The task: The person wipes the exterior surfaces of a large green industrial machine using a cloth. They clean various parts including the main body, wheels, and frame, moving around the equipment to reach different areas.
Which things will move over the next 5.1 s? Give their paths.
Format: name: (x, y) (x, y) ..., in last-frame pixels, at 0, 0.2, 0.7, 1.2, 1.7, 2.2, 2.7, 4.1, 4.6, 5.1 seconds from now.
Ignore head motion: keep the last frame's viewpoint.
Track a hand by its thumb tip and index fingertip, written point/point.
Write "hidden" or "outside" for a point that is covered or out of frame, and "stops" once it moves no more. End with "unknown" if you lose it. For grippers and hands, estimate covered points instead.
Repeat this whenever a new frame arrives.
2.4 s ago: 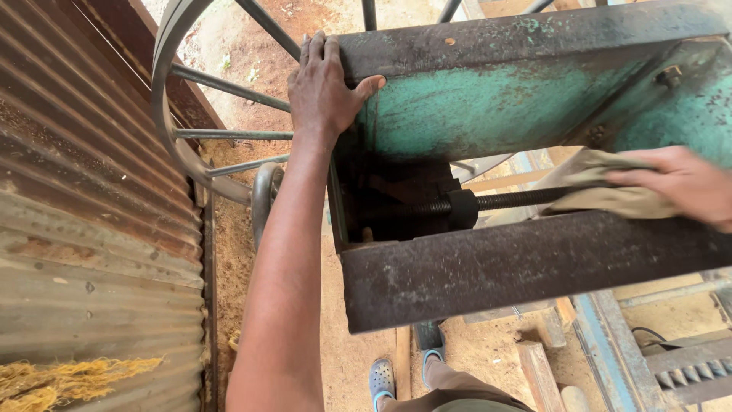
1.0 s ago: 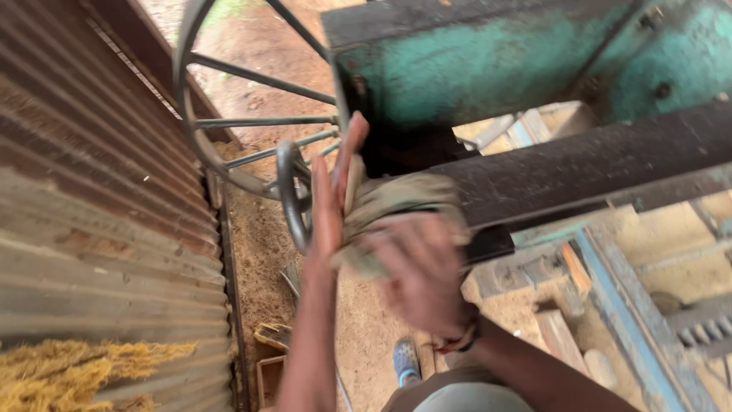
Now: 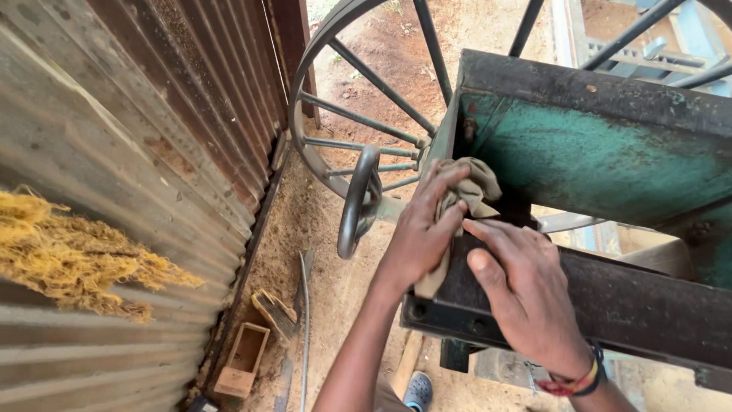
khaki cloth rag: (467, 197) (473, 169) (489, 76) (433, 142) (423, 140) (426, 140) (419, 160) (399, 241) (424, 175) (417, 199)
left hand: (464, 206)/(465, 166) (466, 168)/(458, 124) (449, 115)/(447, 93) (446, 176)/(454, 167) (429, 145)/(438, 155) (436, 151)/(435, 153) (424, 134)/(427, 157) (413, 257)/(414, 254) (433, 206)/(433, 189) (439, 209)/(437, 205)
right hand: (477, 252)/(473, 225) (480, 246)/(478, 217) (496, 200)/(499, 191) (427, 212)/(457, 204) (429, 203)/(452, 200) (427, 201)/(453, 189) (441, 189)/(459, 182) (373, 229)/(383, 206) (413, 205)/(417, 184) (413, 201)/(413, 186)

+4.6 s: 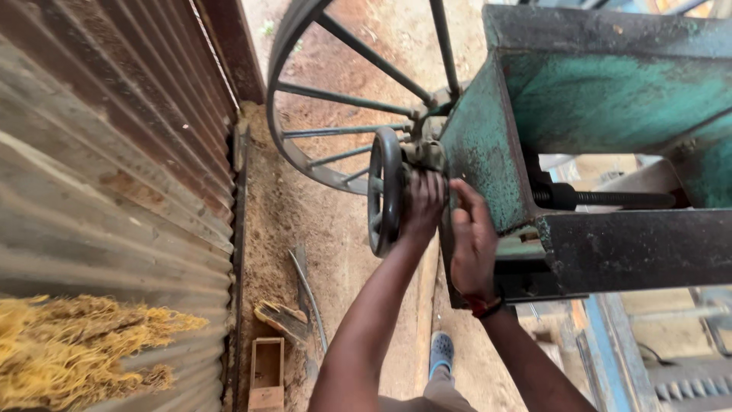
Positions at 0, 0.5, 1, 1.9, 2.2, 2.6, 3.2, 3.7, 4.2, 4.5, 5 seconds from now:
khaki cloth rag: (423, 157) (418, 183) (432, 173) (512, 230) (507, 205) (501, 195) (499, 198) outside outside outside outside
left hand: (440, 189)/(437, 170) (445, 189)/(440, 185) (448, 215)/(441, 188) (402, 162)/(428, 143) (430, 143)/(402, 112) outside outside (552, 112)/(546, 52) (526, 115)/(519, 33) (532, 113)/(527, 28) (532, 116)/(532, 32)
right hand: (464, 208)/(458, 182) (454, 200)/(445, 182) (449, 209)/(446, 187) (508, 236)/(541, 171) (497, 214)/(494, 151) (491, 179)/(490, 139) (487, 175)/(489, 133) outside outside outside outside

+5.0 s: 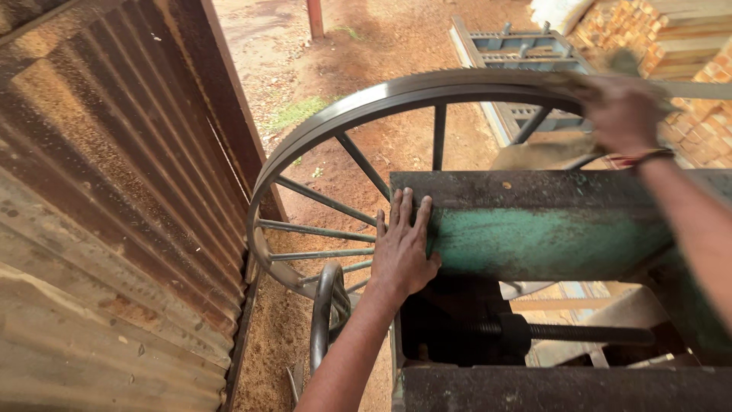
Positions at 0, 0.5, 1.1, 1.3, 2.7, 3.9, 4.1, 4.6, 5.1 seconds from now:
khaki cloth rag: (583, 114) (589, 173) (403, 178) (407, 179) (529, 368) (538, 347) (534, 357) hidden hidden
left hand: (436, 259)/(425, 196) (431, 245)/(383, 196) (428, 246)/(396, 206) (427, 239)/(401, 207) (526, 363)/(523, 345) (521, 339)/(515, 311) (511, 346)/(500, 319) (576, 316)/(521, 300) (534, 272)/(535, 236)
right hand: (589, 97)/(587, 88) (566, 193)/(565, 166) (397, 199)/(395, 177) (396, 199)/(398, 177) (512, 411)/(514, 331) (506, 365)/(527, 334) (514, 367)/(529, 340) (603, 338)/(624, 331) unknown

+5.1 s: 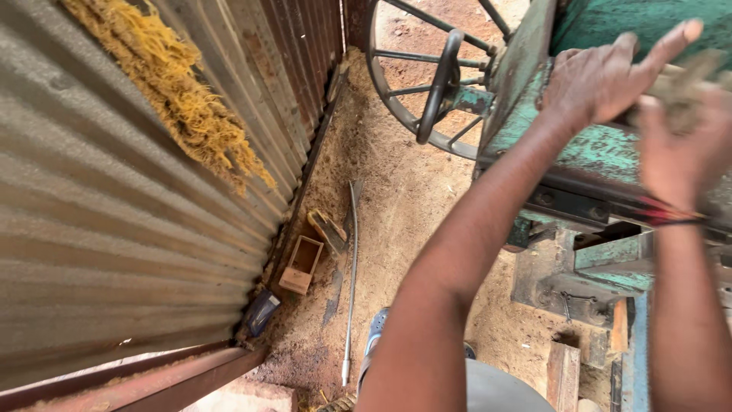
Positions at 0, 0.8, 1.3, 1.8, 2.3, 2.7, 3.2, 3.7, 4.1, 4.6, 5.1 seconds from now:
khaki cloth rag: hidden (616, 100) (662, 92) outside outside outside outside (615, 220) (675, 237) (602, 235) (692, 257)
left hand: (656, 64)/(680, 19) (607, 81)/(639, 45) (663, 80)/(646, 52) (686, 175)/(678, 83) (725, 152)/(674, 93) (698, 118)/(669, 76) outside outside (619, 233)/(673, 196) (535, 242)/(549, 198) (535, 245)/(552, 197)

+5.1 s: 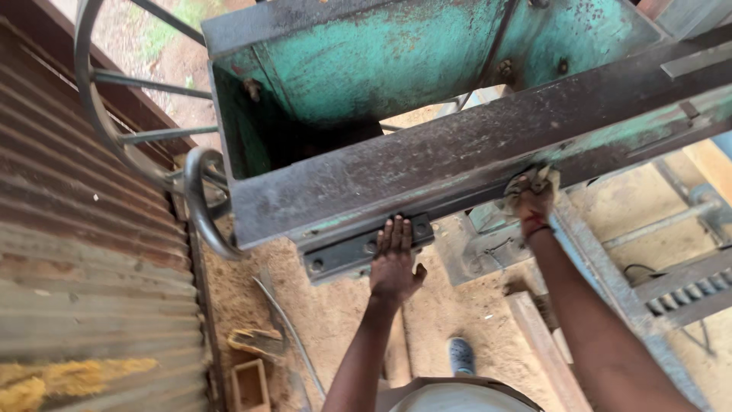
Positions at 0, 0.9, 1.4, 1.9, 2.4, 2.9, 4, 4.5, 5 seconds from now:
khaki cloth rag: (532, 189) (462, 191) (470, 200) (414, 214) (455, 205) (480, 226) (566, 112) (564, 109) (555, 124)
steel ruler: (698, 59) hidden hidden hidden hidden hidden outside outside (526, 132)
left hand: (422, 265)/(404, 219) (414, 254)/(403, 219) (413, 271)/(388, 221) (407, 263)/(389, 222) (410, 244)/(382, 221) (494, 236)/(461, 203) (584, 137)/(564, 99) (577, 140)/(563, 99) (565, 127)/(490, 71)
right hand: (515, 177)/(534, 171) (444, 184)/(452, 177) (440, 213)/(453, 196) (411, 247)/(406, 222) (446, 237)/(447, 214) (512, 209)/(476, 211) outside (690, 151)/(720, 119) (544, 232)/(534, 227)

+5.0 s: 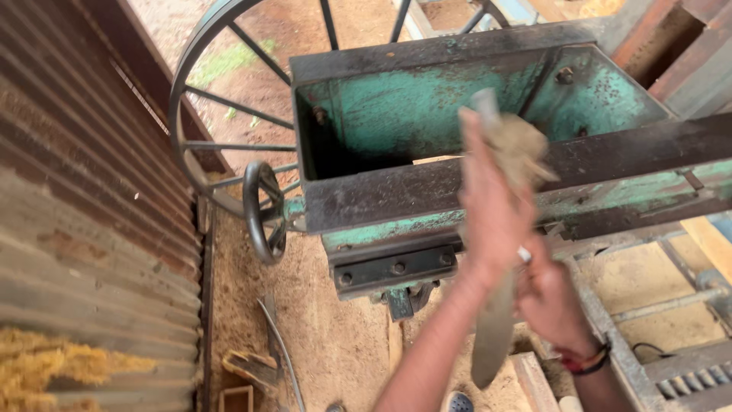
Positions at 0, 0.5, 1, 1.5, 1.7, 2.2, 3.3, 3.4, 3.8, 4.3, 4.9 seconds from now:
khaki cloth rag: (515, 160) (360, 182) (393, 201) (365, 197) (322, 214) (246, 215) (180, 59) (185, 44) (243, 20) (276, 25) (287, 15)
steel ruler: (503, 172) (566, 173) (477, 172) (459, 159) (415, 160) (313, 151) (262, 119) (266, 101) (324, 96) (313, 55) (341, 52)
left hand: (522, 164)/(467, 113) (317, 131)/(344, 117) (402, 193)/(379, 181) (367, 201)/(343, 179) (319, 207)/(304, 192) (250, 204)/(249, 195) (173, 27)/(178, 30) (186, 14)/(192, 15) (241, 26)/(251, 20) (275, 27)/(284, 20) (279, 26)/(298, 5)
right hand: (513, 262)/(506, 258) (536, 237)/(519, 234) (443, 185)/(442, 172) (401, 189)/(408, 185) (376, 176)/(384, 164) (253, 184)/(262, 173) (262, 103)/(265, 109) (269, 92)/(274, 99) (312, 103)/(323, 111) (307, 53)/(315, 60) (312, 60)/(322, 68)

